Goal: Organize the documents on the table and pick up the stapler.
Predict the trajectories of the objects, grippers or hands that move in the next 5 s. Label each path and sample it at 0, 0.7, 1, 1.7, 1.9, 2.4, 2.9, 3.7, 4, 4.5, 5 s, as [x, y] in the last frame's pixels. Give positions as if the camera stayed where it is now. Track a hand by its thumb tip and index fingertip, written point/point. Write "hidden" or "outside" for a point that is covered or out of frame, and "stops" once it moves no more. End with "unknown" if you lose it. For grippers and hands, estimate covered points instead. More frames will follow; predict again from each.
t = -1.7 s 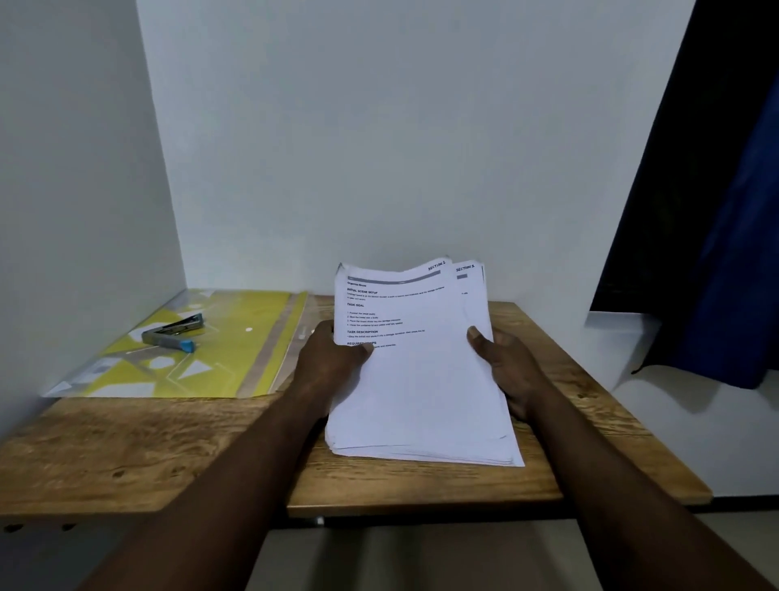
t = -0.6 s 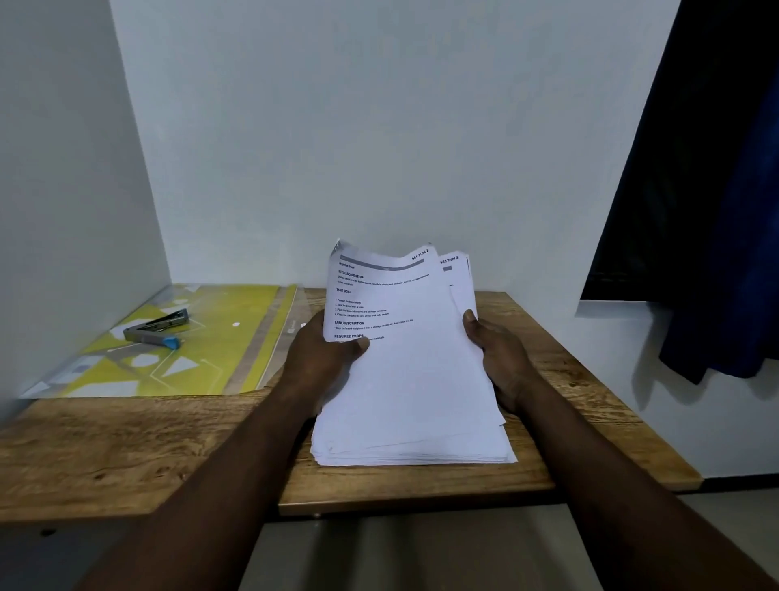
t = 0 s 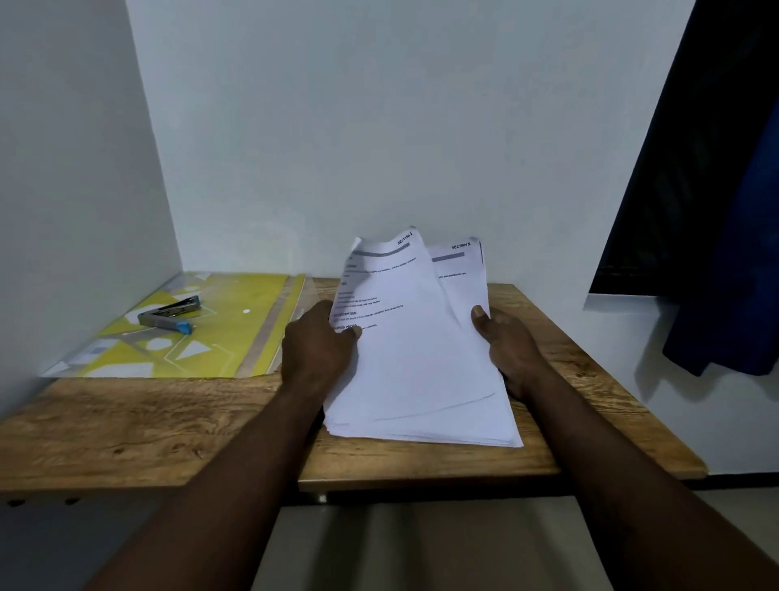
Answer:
stack of printed papers: [432, 353] [426, 344] [424, 344] [419, 342] [419, 342] [419, 344] [419, 347] [416, 348] [418, 349] [430, 351] [429, 348]
white text sheet: [402, 339] [221, 371] [229, 369] [243, 371] [248, 369] [223, 368] stops
white text sheet: [460, 305] [414, 349] [411, 350] [413, 346] [413, 345] [415, 345] [416, 347] [408, 347] [391, 337] [327, 291] [296, 338]
left hand: [354, 325]/[344, 316] [183, 358]/[156, 321] [187, 358]/[171, 333] [211, 352]/[183, 317] [208, 353]/[191, 343] [305, 330]/[298, 319] [356, 348]/[340, 330] [343, 343]/[337, 330] [326, 327]/[322, 325] [262, 296]/[259, 295] [231, 327]/[229, 330]

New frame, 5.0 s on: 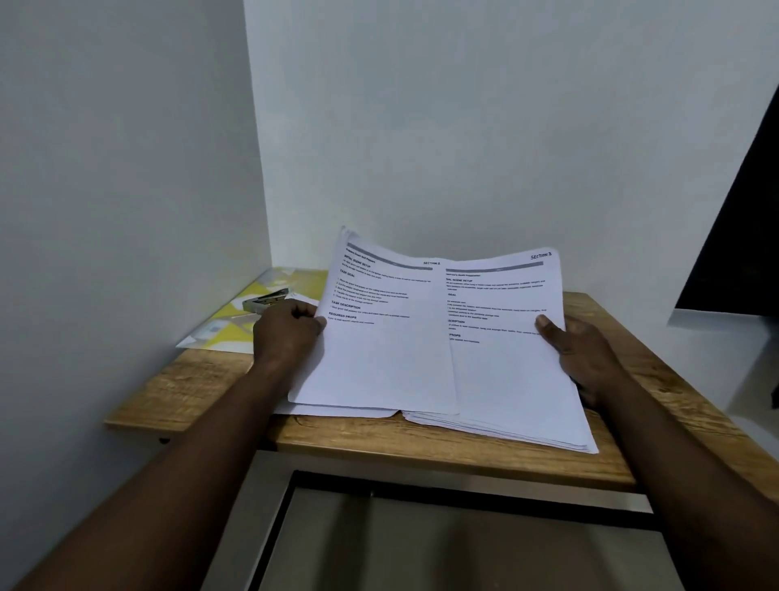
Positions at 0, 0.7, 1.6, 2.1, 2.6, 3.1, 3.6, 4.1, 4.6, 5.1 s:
stack of printed papers: [499, 351] [493, 348] [491, 350] [493, 349] [516, 358] [495, 348] [494, 349] stops
white text sheet: [383, 329] [335, 347] [334, 359] [325, 352] [325, 352] [325, 352] hidden hidden hidden hidden
white text sheet: [499, 347] [493, 346] [491, 347] [494, 345] [452, 302] [346, 348] [334, 355] [309, 347] [291, 349] [291, 349]
white text sheet: hidden hidden hidden hidden [536, 346] [494, 346] [493, 347] [493, 346] [494, 348] [475, 338]
left hand: [319, 318]/[318, 320] [266, 332]/[272, 319] [290, 334]/[297, 328] [451, 340]/[427, 333] [400, 303]/[391, 311] [294, 340]/[289, 327] [287, 348]/[269, 344] [250, 339]/[236, 316] [430, 335]/[405, 329] [416, 341]/[396, 343]

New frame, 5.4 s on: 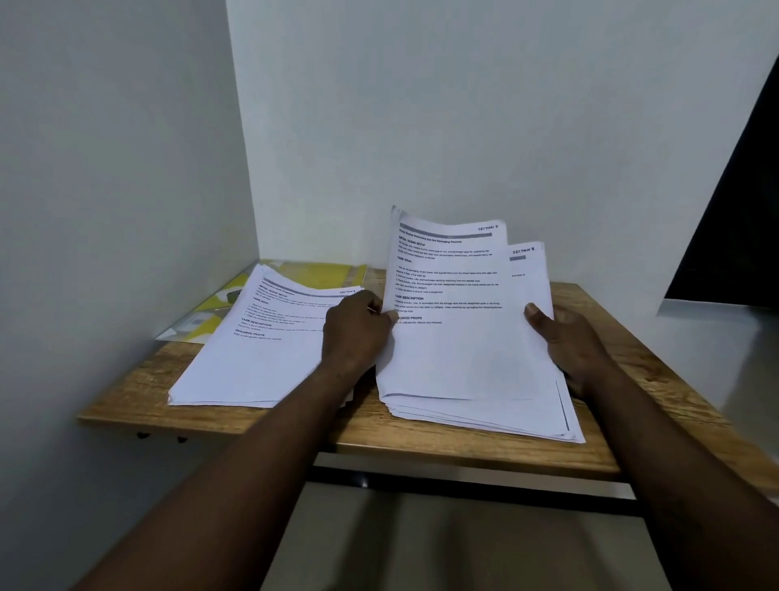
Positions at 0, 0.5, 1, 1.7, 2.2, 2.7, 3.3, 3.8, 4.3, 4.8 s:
stack of printed papers: [477, 346] [478, 339] [480, 340] [477, 340] [480, 344] [490, 352] [466, 348] [436, 341] [470, 328] [437, 333]
white text sheet: [452, 310] [303, 325] [292, 338] [267, 338] [267, 338] [267, 338] [267, 338] [267, 338] [267, 338] hidden
white text sheet: [531, 292] [475, 338] [472, 340] [476, 336] [463, 324] [410, 284] [300, 349] [289, 333] [292, 331] [254, 348]
dark-banded sheet numbered 1426: hidden hidden hidden hidden [552, 395] [509, 342] [462, 342] [435, 337] [468, 323] [433, 324]
left hand: [394, 310]/[385, 318] [248, 319]/[237, 321] [231, 328]/[220, 330] [418, 319]/[399, 321] [402, 329]/[392, 317] [365, 295]/[360, 294] [277, 331]/[283, 298] [360, 344]/[353, 332] [339, 343]/[365, 345] [386, 316]/[365, 316]
right hand: [528, 304]/[517, 310] [526, 303]/[516, 310] [528, 304]/[518, 311] [526, 305]/[515, 311] [527, 305]/[515, 312] [520, 304]/[512, 316] [501, 310]/[497, 320] [480, 306]/[474, 319] [516, 296]/[508, 303] [485, 298]/[476, 301]

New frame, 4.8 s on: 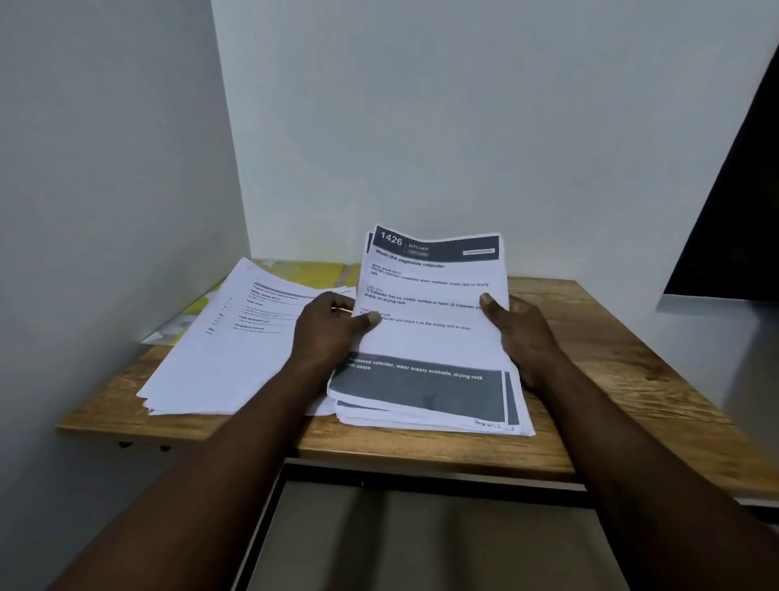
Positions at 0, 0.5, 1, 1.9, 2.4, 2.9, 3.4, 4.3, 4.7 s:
stack of printed papers: [432, 334] [427, 343] [449, 272] [433, 304] [433, 304] [453, 316] [501, 324] [489, 345] [473, 343]
dark-banded sheet numbered 1426: [428, 324] [391, 280] [249, 276] [250, 332] [259, 334] [313, 293] [359, 265] [483, 307] [502, 330]
dark-banded sheet numbered 3791: hidden [493, 343] [449, 270] [433, 302] [433, 301] [453, 313] [501, 322] [546, 346] [545, 343]
left hand: [380, 317]/[358, 316] [337, 278]/[347, 296] [228, 287]/[220, 310] [225, 327]/[205, 303] [235, 308]/[229, 280] [314, 283]/[314, 283] [294, 265]/[294, 254] [393, 301]/[392, 308] [423, 310]/[399, 295]
right hand: [481, 297]/[472, 300] [473, 298]/[468, 295] [486, 255]/[480, 249] [463, 283]/[458, 283] [467, 286]/[463, 286] [493, 294]/[487, 291] [550, 300]/[546, 300] [534, 303]/[525, 301] [555, 278]/[509, 297]

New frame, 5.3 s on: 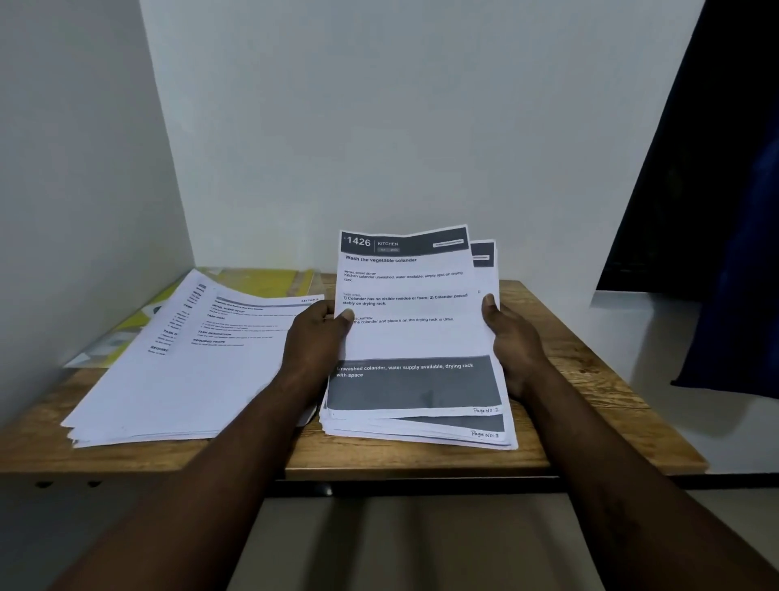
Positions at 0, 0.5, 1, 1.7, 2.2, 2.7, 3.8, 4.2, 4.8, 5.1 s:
stack of printed papers: [420, 349] [454, 334] [532, 341] [511, 354] [518, 352] [512, 357] [503, 353] [536, 326] [517, 335] [503, 341]
dark-banded sheet numbered 1426: [408, 322] [361, 320] [396, 343] [395, 362] [414, 362] [414, 362] hidden hidden hidden hidden
dark-banded sheet numbered 3791: [487, 341] [459, 332] [538, 342] [521, 354] [534, 351] [528, 346] [414, 361] [390, 359] [381, 357] [360, 348]
dark-banded sheet numbered 2659: hidden hidden hidden hidden hidden hidden [527, 363] [560, 334] [541, 342] [525, 342]
left hand: [348, 312]/[356, 312] [307, 312]/[313, 321] [338, 325]/[336, 327] [379, 352]/[355, 348] [428, 307]/[418, 341] [450, 348]/[428, 342] [391, 347]/[385, 323] [410, 369]/[393, 357] [404, 354]/[394, 355] [438, 300]/[432, 331]
right hand: [485, 297]/[466, 304] [499, 302]/[484, 302] [581, 303]/[566, 311] [561, 312]/[547, 317] [574, 314]/[556, 316] [560, 317]/[544, 321] [551, 317]/[539, 318] [592, 311]/[577, 312] [569, 315]/[557, 315] [559, 311]/[545, 311]

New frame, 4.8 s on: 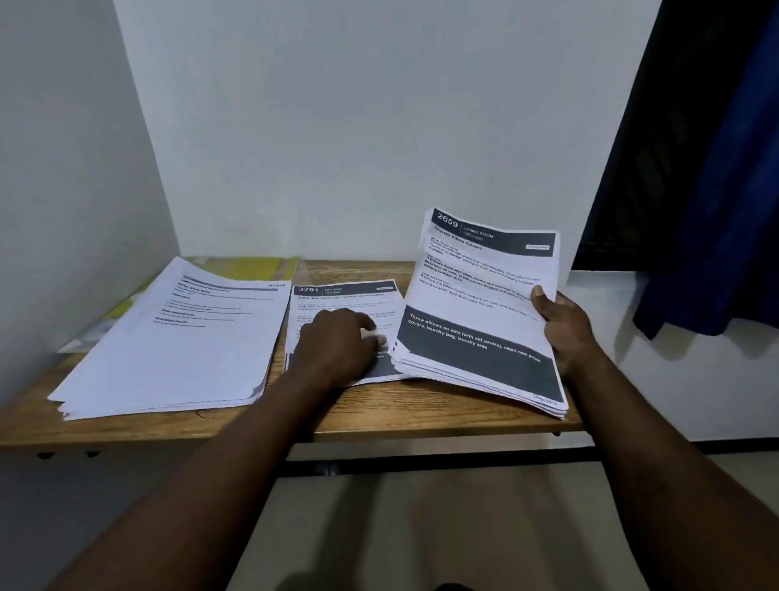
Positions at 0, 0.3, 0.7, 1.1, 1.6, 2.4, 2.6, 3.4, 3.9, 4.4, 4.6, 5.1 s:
stack of printed papers: [486, 310] [474, 316] [468, 328] [484, 328] [475, 319] [495, 303] [484, 307] [469, 321] [492, 332] [477, 311] [482, 307] [493, 302]
dark-banded sheet numbered 3791: [348, 327] [321, 315] [321, 315] [321, 315] [321, 315] [321, 315] [321, 315] hidden hidden hidden hidden hidden
dark-banded sheet numbered 2659: [486, 307] [473, 309] [457, 297] [418, 269] [337, 319] [339, 319] [339, 320] [307, 305] [307, 305] [307, 305] [307, 305] hidden
dark-banded sheet numbered 2747: hidden hidden hidden [504, 320] [475, 317] [495, 301] [484, 305] [467, 319] [432, 282] [335, 323] [339, 319] [347, 323]
left hand: [379, 330]/[371, 331] [408, 278]/[404, 307] [399, 301]/[392, 322] [352, 275]/[358, 295] [292, 315]/[293, 314] [285, 323]/[285, 317] [290, 323]/[289, 319] [413, 320]/[394, 321] [361, 277]/[364, 298] [283, 321]/[288, 292] [290, 320]/[297, 314] [298, 324]/[296, 321]
right hand: [532, 289]/[522, 290] [523, 286]/[511, 286] [522, 285]/[506, 286] [524, 289]/[511, 289] [524, 287]/[513, 287] [541, 286]/[524, 287] [533, 287]/[519, 287] [522, 284]/[507, 288] [527, 286]/[514, 286] [532, 286]/[520, 285] [535, 283]/[521, 284] [540, 284]/[526, 287]

